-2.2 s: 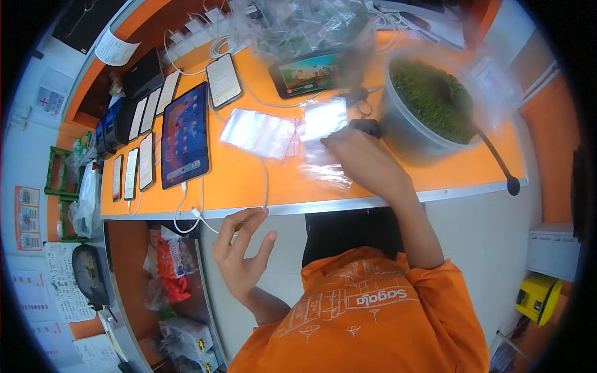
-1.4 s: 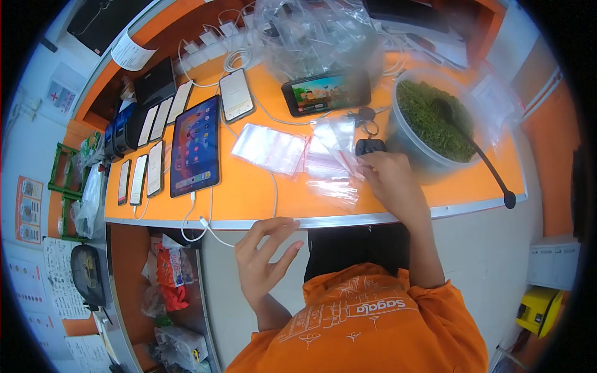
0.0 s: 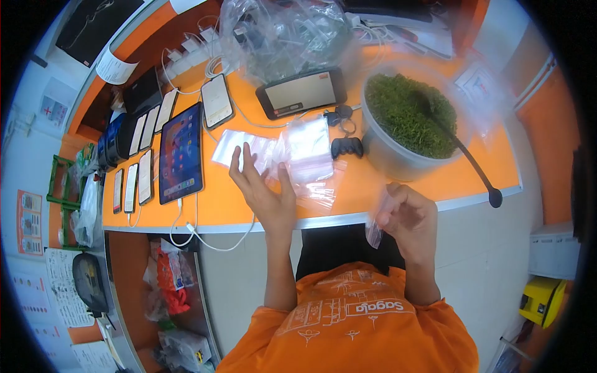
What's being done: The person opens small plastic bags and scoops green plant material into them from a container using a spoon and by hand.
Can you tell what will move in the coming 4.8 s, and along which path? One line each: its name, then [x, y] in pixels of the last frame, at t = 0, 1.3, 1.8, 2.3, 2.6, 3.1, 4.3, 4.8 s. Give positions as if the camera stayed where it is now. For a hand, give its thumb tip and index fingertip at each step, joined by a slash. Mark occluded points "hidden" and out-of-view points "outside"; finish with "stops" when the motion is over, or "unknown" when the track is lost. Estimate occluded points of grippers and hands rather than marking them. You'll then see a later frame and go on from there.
small clear zip bag: [378, 218] [290, 239] [244, 258] [249, 250] [269, 239] [272, 238] [311, 232] [299, 210]
long black spoon: [460, 145] [460, 145] [460, 145] [460, 145] [460, 145] [460, 145] [460, 145] [468, 120]
left hand: [284, 166]/[251, 146] [297, 258]/[292, 257] [235, 263]/[229, 259] [258, 243]/[237, 257] [280, 241]/[268, 248] [280, 230]/[244, 241] [340, 231]/[302, 210] [319, 208]/[290, 173]
right hand: [376, 217]/[384, 218] [300, 271]/[308, 263] [286, 274]/[295, 273] [285, 270]/[289, 267] [286, 247]/[286, 237] [290, 248]/[295, 249] [379, 256]/[412, 247] [491, 130]/[485, 126]

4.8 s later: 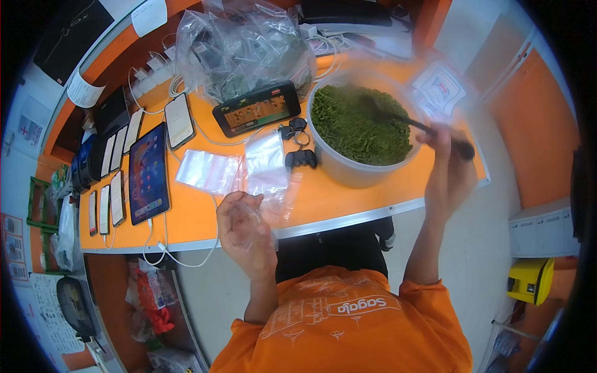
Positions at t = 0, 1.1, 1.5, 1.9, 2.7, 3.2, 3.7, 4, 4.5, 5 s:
small clear zip bag: [248, 227] [284, 146] [369, 63] [377, 65] [363, 74] [354, 77] [377, 79] [384, 91] [381, 91] [364, 87]
long black spoon: [415, 124] [411, 96] [448, 61] [461, 62] [465, 70] [388, 159] stops
left hand: [265, 224]/[239, 193] [307, 139]/[292, 105] [365, 84]/[363, 51] [388, 96]/[369, 54] [385, 90]/[381, 64] [373, 94]/[381, 63] [388, 110]/[397, 74] [384, 110]/[376, 94] [388, 75]/[383, 75] [362, 59]/[359, 57]
right hand: [440, 131]/[434, 128] [466, 85]/[450, 90] [506, 64]/[490, 66] [518, 68]/[494, 63] [526, 100]/[501, 86] [409, 159]/[405, 148] [408, 79]/[404, 68] [415, 84]/[414, 77] [417, 74]/[420, 73] [404, 76]/[412, 80]

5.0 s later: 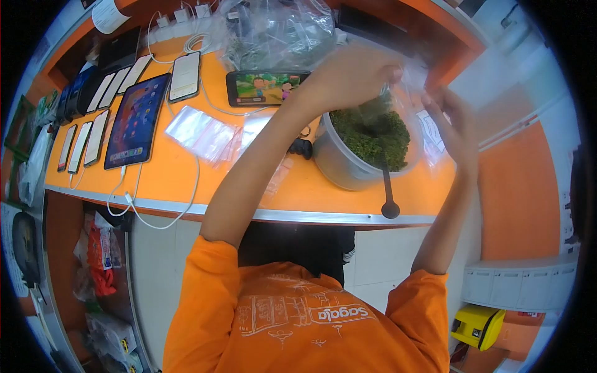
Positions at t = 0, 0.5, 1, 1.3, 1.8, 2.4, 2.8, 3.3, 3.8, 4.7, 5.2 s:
small clear zip bag: [387, 97] [388, 85] [388, 97] [390, 107] [385, 101] [382, 105] [374, 92] [373, 96] [378, 100] [389, 103] [398, 100]
left hand: [397, 73]/[393, 71] [386, 54]/[385, 63] [389, 60]/[395, 72] [398, 73]/[402, 77] [394, 69]/[395, 76] [391, 84]/[395, 76] [377, 58]/[378, 63] [369, 54]/[373, 60] [374, 58]/[379, 67] [391, 65]/[389, 63] [405, 76]/[400, 70]
right hand: [424, 100]/[429, 106] [407, 110]/[406, 95] [418, 85]/[419, 89] [410, 86]/[411, 83] [418, 88]/[415, 90] [416, 102]/[412, 89] [429, 79]/[428, 72] [398, 104]/[403, 65] [413, 87]/[410, 85] [420, 97]/[422, 102] [426, 103]/[427, 104]

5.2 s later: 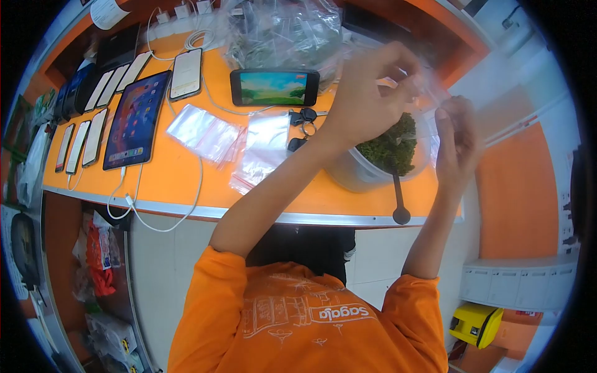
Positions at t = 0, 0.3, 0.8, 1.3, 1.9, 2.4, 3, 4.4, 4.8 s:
small clear zip bag: [412, 107] [411, 110] [407, 116] [404, 94] [420, 51] hidden hidden hidden hidden
small clear zip bag: hidden hidden hidden hidden hidden [277, 138] [262, 142] [288, 209] [302, 208]
left hand: [421, 83]/[416, 77] [421, 86]/[415, 82] [419, 97]/[420, 90] [405, 69]/[400, 64] [419, 29]/[420, 13] [272, 160]/[274, 132] [250, 158]/[241, 138] [294, 215]/[245, 207] [302, 236]/[307, 212]
right hand: [439, 111]/[440, 112] [434, 110]/[438, 111] [427, 106]/[432, 107] [420, 99]/[425, 103] [413, 121]/[411, 126] [411, 136]/[402, 121] [415, 139]/[426, 118] [294, 218]/[301, 216] [300, 222]/[311, 225]

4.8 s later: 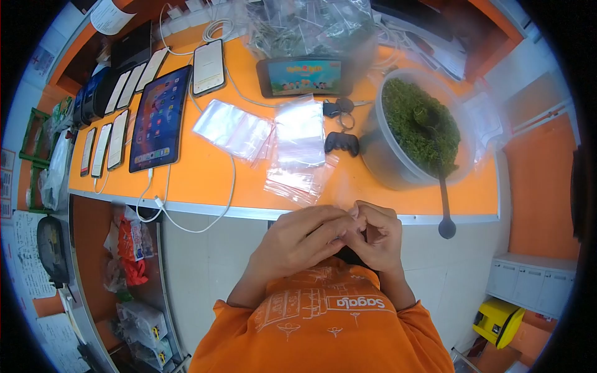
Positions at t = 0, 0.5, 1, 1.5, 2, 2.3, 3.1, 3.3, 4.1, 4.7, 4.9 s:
small clear zip bag: [343, 214] [335, 222] [336, 217] [317, 203] [306, 213] [333, 211] [351, 247] [344, 251] [317, 198] [317, 196] [322, 185]
long black spoon: [441, 174] [441, 174] [441, 174] [441, 174] [441, 174] [441, 174] [441, 174] [441, 174] [479, 131] [479, 130] [476, 126]
left hand: [342, 244]/[349, 221] [329, 232]/[324, 230] [322, 216]/[310, 223] [315, 197]/[300, 204] [302, 211]/[304, 220] [323, 239]/[326, 242] [361, 235]/[369, 235] [365, 228]/[358, 223] [340, 189]/[322, 166] [338, 186]/[329, 163] [346, 179]/[334, 154]
right hand: [340, 229]/[352, 232] [332, 237]/[340, 231] [346, 231]/[355, 235] [331, 235]/[343, 241] [345, 214]/[355, 221] [331, 228]/[350, 219] [352, 244]/[369, 225] [370, 275]/[394, 256] [507, 137]/[497, 131] [515, 139]/[489, 132] [520, 129]/[494, 122]

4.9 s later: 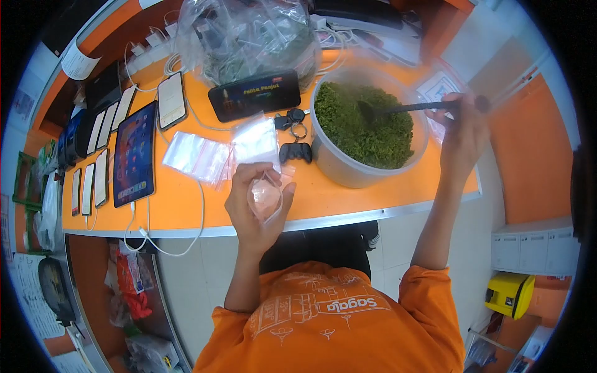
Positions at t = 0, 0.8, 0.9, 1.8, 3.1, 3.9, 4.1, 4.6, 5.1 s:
small clear zip bag: [266, 196] [374, 74] [377, 72] [374, 78] [362, 67] [348, 59] [346, 50] [313, 33] [322, 31]
long black spoon: [422, 106] [460, 81] [465, 74] [471, 89] [423, 108] [426, 108] [426, 108] [413, 95] [420, 73]
left hand: [290, 186]/[270, 166] [379, 92]/[372, 59] [385, 94]/[377, 57] [395, 106]/[381, 66] [374, 100]/[377, 70] [361, 95]/[365, 63] [365, 89]/[373, 52] [353, 64]/[335, 28] [358, 62]/[342, 27]
right hand: [469, 95]/[440, 96] [516, 95]/[498, 92] [525, 95]/[506, 90] [521, 128]/[499, 96] [475, 113]/[490, 114] [458, 83]/[463, 77] [477, 84]/[478, 83] [448, 107]/[450, 95] [484, 87]/[472, 74]

